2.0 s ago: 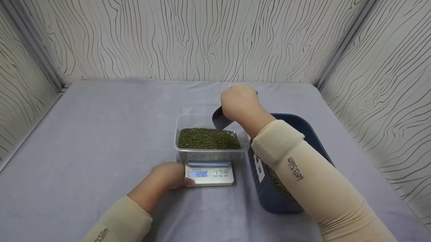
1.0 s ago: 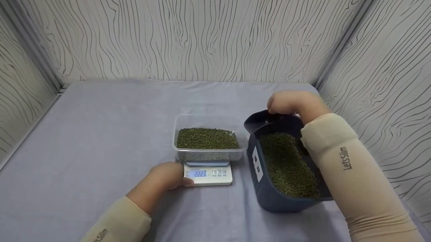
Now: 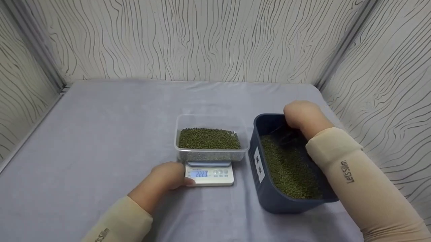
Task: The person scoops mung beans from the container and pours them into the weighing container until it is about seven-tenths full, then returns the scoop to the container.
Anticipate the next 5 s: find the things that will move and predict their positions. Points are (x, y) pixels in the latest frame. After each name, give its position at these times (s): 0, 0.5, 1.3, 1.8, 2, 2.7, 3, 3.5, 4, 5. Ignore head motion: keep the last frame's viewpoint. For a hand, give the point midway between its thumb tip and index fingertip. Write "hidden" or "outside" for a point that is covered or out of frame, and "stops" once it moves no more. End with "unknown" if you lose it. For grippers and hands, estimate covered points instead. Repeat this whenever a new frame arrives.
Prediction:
black plastic scoop: (288, 134) (284, 143) (285, 147) (286, 153) (286, 156) (281, 160) (282, 160) (283, 154) (289, 143) (296, 134)
right hand: (298, 125) (291, 139) (288, 146) unknown

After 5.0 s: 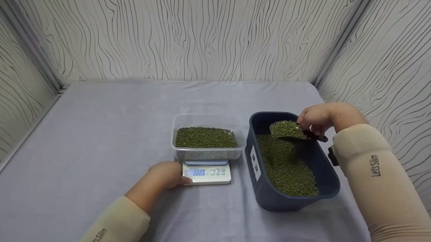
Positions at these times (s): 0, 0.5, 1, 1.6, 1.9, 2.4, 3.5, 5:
black plastic scoop: (292, 132) (290, 127) (270, 119) (255, 117) (255, 116) (255, 115) (252, 114) hidden
right hand: (312, 131) (310, 128) (292, 121) (276, 118) (277, 115) (274, 107) (271, 108) unknown

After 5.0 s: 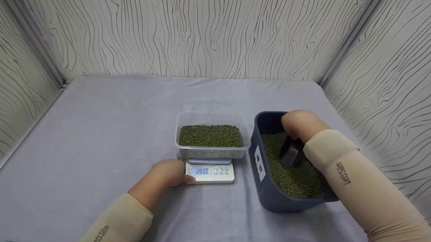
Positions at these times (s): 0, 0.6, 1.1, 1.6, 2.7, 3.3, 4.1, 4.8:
black plastic scoop: hidden (288, 160) (285, 164) (285, 166) (290, 165) (297, 150) (300, 139) (297, 131)

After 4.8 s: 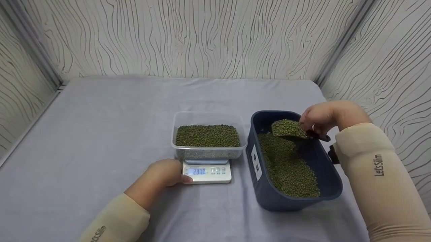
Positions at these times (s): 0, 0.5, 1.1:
black plastic scoop: (294, 130) (290, 125) (258, 118)
right hand: (314, 132) (311, 127) (282, 118)

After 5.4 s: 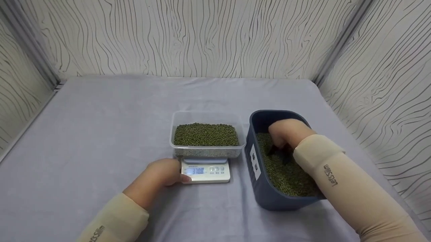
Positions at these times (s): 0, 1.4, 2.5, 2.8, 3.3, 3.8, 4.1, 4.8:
black plastic scoop: (279, 153) (277, 165) (282, 151) (286, 144) (291, 132) (292, 129) (291, 126) (264, 116)
right hand: (287, 150) (284, 155) (297, 143) (302, 137) (311, 131) (311, 132) (309, 129) (284, 120)

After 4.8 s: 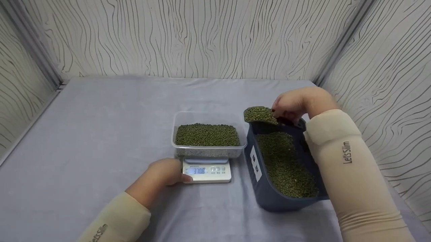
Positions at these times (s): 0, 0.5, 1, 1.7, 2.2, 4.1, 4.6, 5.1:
black plastic scoop: (265, 116) (253, 117) (247, 120) (248, 123) (251, 122) hidden (281, 158) (280, 165)
right hand: (284, 120) (275, 119) (268, 112) (258, 117) (272, 116) unknown

